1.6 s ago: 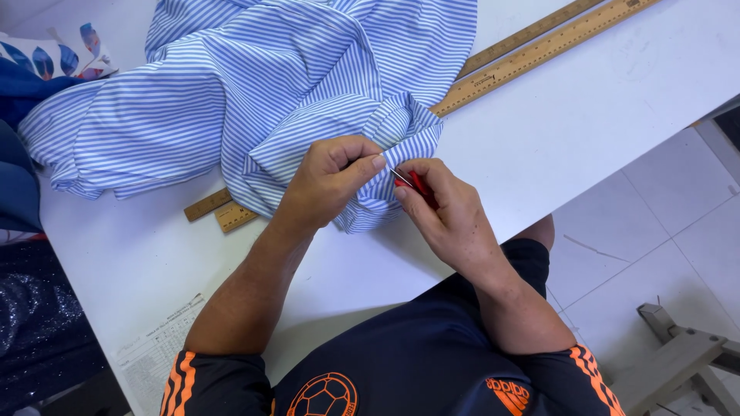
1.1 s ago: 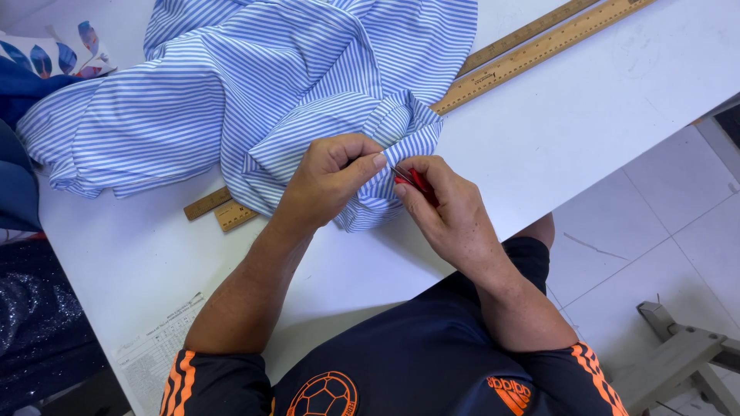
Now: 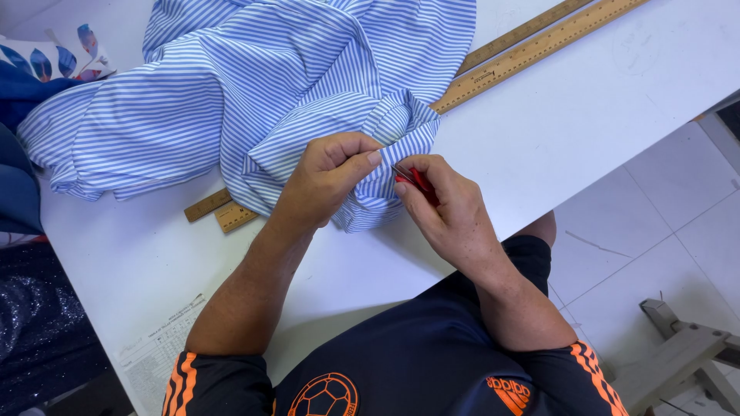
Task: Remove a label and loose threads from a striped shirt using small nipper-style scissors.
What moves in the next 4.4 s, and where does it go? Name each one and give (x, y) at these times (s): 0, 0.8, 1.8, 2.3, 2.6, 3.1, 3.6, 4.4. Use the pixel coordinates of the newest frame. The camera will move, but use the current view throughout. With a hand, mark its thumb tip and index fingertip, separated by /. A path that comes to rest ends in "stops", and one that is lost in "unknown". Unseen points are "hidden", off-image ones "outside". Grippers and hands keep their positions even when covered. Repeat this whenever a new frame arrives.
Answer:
red thread snips: (417, 184) (411, 183) (422, 183) (423, 183) (422, 181) (421, 181) (422, 196) (453, 151)
right hand: (399, 183)/(400, 168) (403, 181)/(406, 157) (406, 184)/(410, 160) (406, 186)/(408, 166) (407, 185)/(408, 164) (405, 182)/(408, 159) (410, 182)/(414, 155) (427, 149)/(445, 110)

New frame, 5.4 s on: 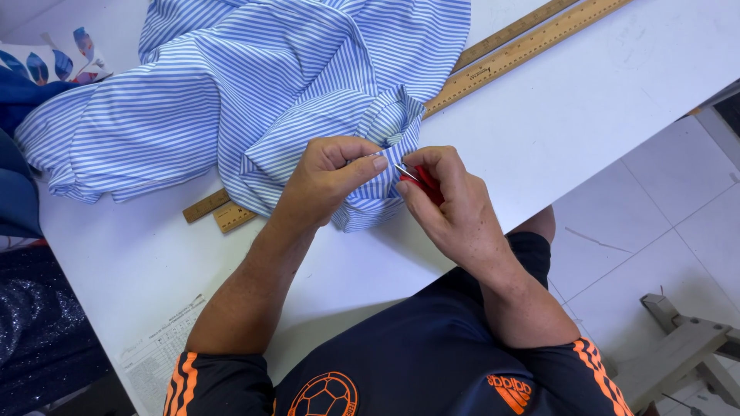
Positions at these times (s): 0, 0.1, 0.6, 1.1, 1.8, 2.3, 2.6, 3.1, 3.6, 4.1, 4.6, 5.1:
red thread snips: (422, 183) (422, 182) (415, 182) (429, 200) (435, 143) (421, 178) (419, 177) (419, 176) (413, 176) (403, 183) (402, 183) (437, 197)
right hand: (405, 185)/(411, 163) (406, 184)/(412, 162) (403, 180)/(412, 151) (420, 186)/(419, 153) (409, 156)/(412, 99) (408, 183)/(410, 156) (408, 181)/(410, 155) (405, 176)/(411, 145) (400, 178)/(410, 146) (400, 186)/(403, 134) (404, 184)/(402, 134) (409, 177)/(409, 170)

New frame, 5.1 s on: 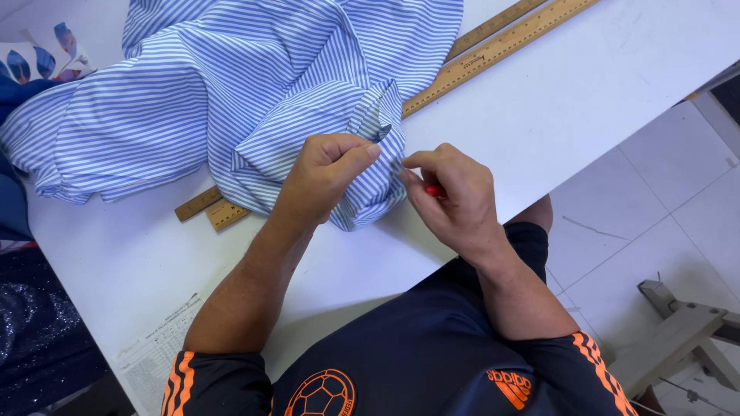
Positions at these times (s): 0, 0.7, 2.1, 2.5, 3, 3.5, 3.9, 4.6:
blue and white striped shirt: (269, 101) (268, 99) (261, 87) (266, 98) (263, 106) stops
red thread snips: (431, 190) (431, 173) hidden (404, 119) (459, 146) (452, 138) (419, 171) (400, 178)
left hand: (374, 148)/(380, 168) (372, 140)/(373, 172) (340, 135)/(353, 129) (337, 148)/(352, 145) (350, 153)/(366, 157) (368, 161)/(376, 170) (364, 153)/(378, 159) (365, 153)/(378, 160)

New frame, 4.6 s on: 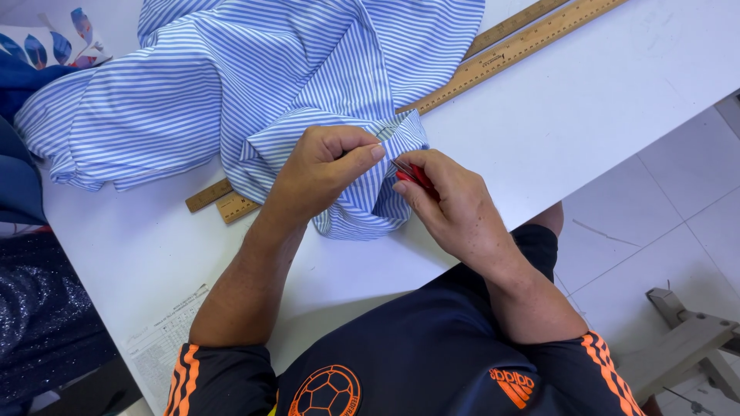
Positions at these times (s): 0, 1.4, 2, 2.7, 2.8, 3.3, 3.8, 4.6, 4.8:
red thread snips: (415, 178) (426, 176) (424, 175) (427, 192) (439, 180) (428, 176) (424, 177) stops
left hand: (380, 151)/(393, 159) (378, 144)/(395, 148) (372, 144)/(392, 148) (388, 153)/(404, 154) (390, 151)/(405, 151) (387, 141)/(403, 145) (385, 142)/(401, 146) (396, 153)/(406, 153) (401, 153)/(412, 154)
right hand: (398, 182)/(398, 159) (409, 178)/(413, 153) (407, 176)/(411, 153) (417, 176)/(420, 149) (431, 164)/(439, 137) (411, 179)/(417, 152) (407, 179)/(415, 156) (404, 173)/(410, 146) (405, 180)/(416, 145)

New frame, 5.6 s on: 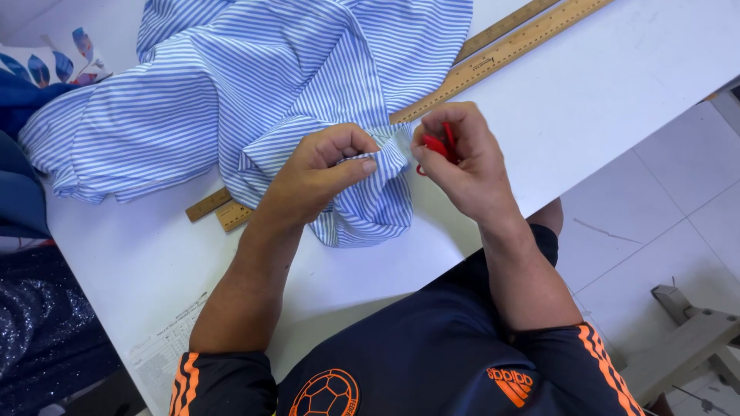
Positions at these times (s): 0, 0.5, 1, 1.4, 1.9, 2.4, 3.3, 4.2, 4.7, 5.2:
red thread snips: (439, 144) (425, 150) (436, 150) (412, 178) (416, 179) (408, 177) (429, 195) (531, 34) (478, 83) (421, 134)
left hand: (378, 167)/(387, 157) (364, 167)/(376, 155) (376, 161)/(389, 161) (378, 157)/(390, 158) (380, 158)/(390, 162) (385, 162)/(397, 165) (381, 151)/(396, 155) (361, 144)/(363, 137) (346, 142)/(354, 126) (343, 143)/(355, 133)
right hand: (416, 153)/(423, 122) (407, 160)/(407, 117) (417, 151)/(420, 113) (400, 183)/(402, 156) (400, 182)/(405, 157) (392, 178)/(394, 139) (404, 175)/(402, 172) (497, 29)/(508, 37) (490, 17)/outside (392, 154)/(377, 135)

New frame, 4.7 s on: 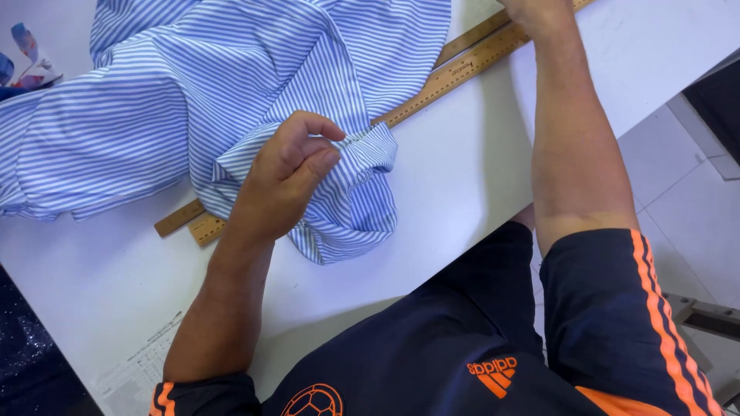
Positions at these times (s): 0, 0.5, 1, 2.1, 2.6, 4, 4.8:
red thread snips: (464, 88) (409, 140) (445, 142) (427, 167) (405, 194) (398, 184) (412, 155)
left hand: (333, 151)/(341, 134) (331, 154)/(344, 143) (338, 164)/(362, 147) (357, 160)/(369, 165) (359, 159)/(372, 168) (361, 155)/(378, 169) (366, 163)/(377, 169)
right hand: (475, 21)/outside (379, 161)/(364, 142) (406, 151)/(393, 121) (412, 168)/(408, 141) (390, 189)/(393, 166) (384, 186)/(384, 161) (389, 170)/(387, 114)

